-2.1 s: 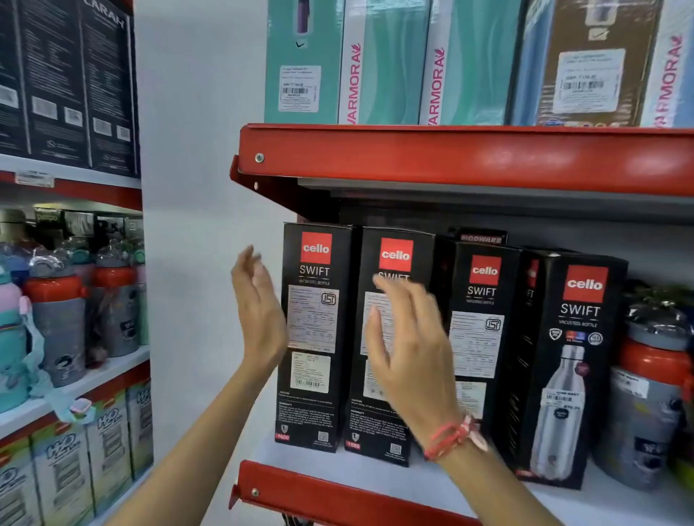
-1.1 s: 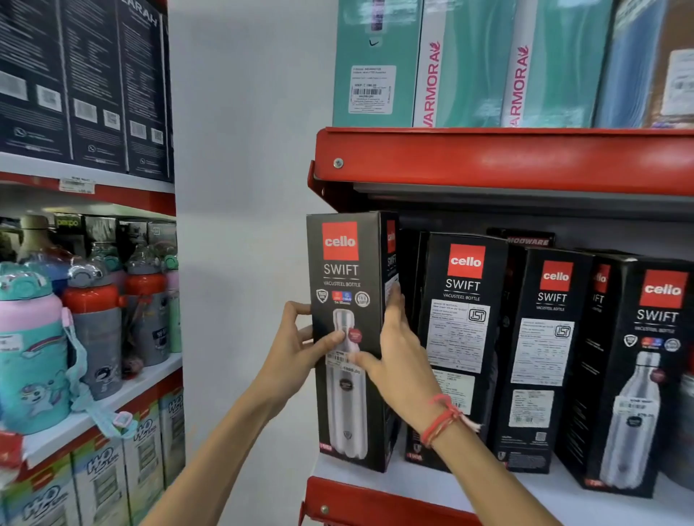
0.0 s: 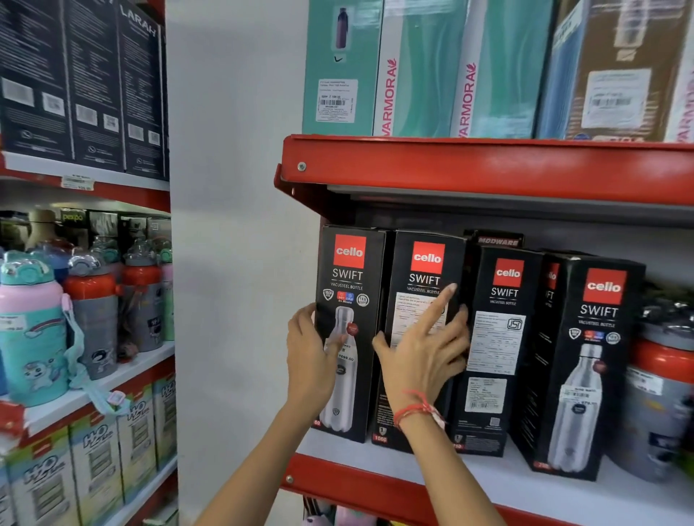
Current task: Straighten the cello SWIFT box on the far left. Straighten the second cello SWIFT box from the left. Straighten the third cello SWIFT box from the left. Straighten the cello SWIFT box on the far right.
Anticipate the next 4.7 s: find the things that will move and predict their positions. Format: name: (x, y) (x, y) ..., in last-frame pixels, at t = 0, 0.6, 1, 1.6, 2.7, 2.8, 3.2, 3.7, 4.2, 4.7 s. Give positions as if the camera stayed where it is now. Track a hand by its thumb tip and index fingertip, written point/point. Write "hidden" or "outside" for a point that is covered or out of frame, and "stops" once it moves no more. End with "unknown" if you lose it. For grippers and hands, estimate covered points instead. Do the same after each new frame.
black cello SWIFT box: (419, 338) (441, 342) (424, 340) stops
black cello SWIFT box: (494, 350) (494, 350) (494, 350) (494, 350) (499, 372) (497, 372) (496, 352) stops
left hand: (342, 330)/(316, 304) (421, 354)/(402, 310) (422, 349)/(392, 298) (419, 337)/(389, 299) (502, 373)/(471, 314) (501, 373)/(471, 313) (473, 350)/(462, 298) (466, 348)/(456, 299) (347, 339)/(345, 320) (293, 360)/(309, 337)
right hand: (375, 334)/(452, 292) (430, 362)/(509, 270) (435, 341)/(467, 258) (451, 319)/(468, 274) (518, 395)/(559, 305) (517, 384)/(550, 297) (513, 350)/(546, 282) (517, 335)/(553, 279) (390, 378)/(392, 343) (339, 390)/(376, 350)

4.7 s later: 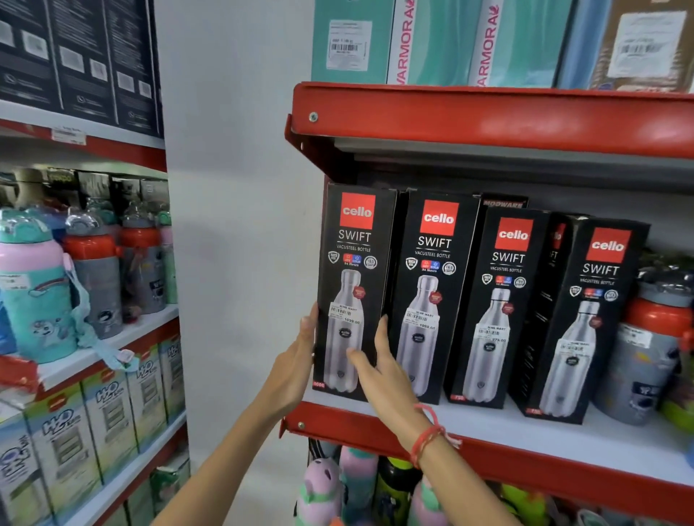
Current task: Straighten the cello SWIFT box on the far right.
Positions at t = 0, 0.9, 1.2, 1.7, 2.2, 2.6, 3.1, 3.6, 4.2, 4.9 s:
black cello SWIFT box: (427, 297) (427, 297) (429, 295) (433, 307) (435, 307) (440, 312) stops
black cello SWIFT box: (499, 308) (499, 308) (499, 308) (499, 308) (499, 308) (499, 308) (515, 306) (543, 324) (534, 331) (528, 331)
left hand: (305, 315)/(319, 295) (383, 354)/(390, 338) (419, 357)/(391, 339) (412, 368)/(385, 352) (406, 390)/(379, 369) (524, 376)/(494, 349) (525, 346)/(460, 338) (544, 376)/(487, 360) (526, 388)/(490, 377) (614, 364)/(561, 353)
right hand: (350, 344)/(384, 307) (436, 355)/(446, 328) (459, 353)/(460, 344) (467, 369)/(454, 363) (478, 385)/(459, 377) (530, 361)/(515, 348) (521, 345)/(515, 341) (565, 373)/(541, 364) (570, 397)/(546, 381) (641, 359)/(596, 352)

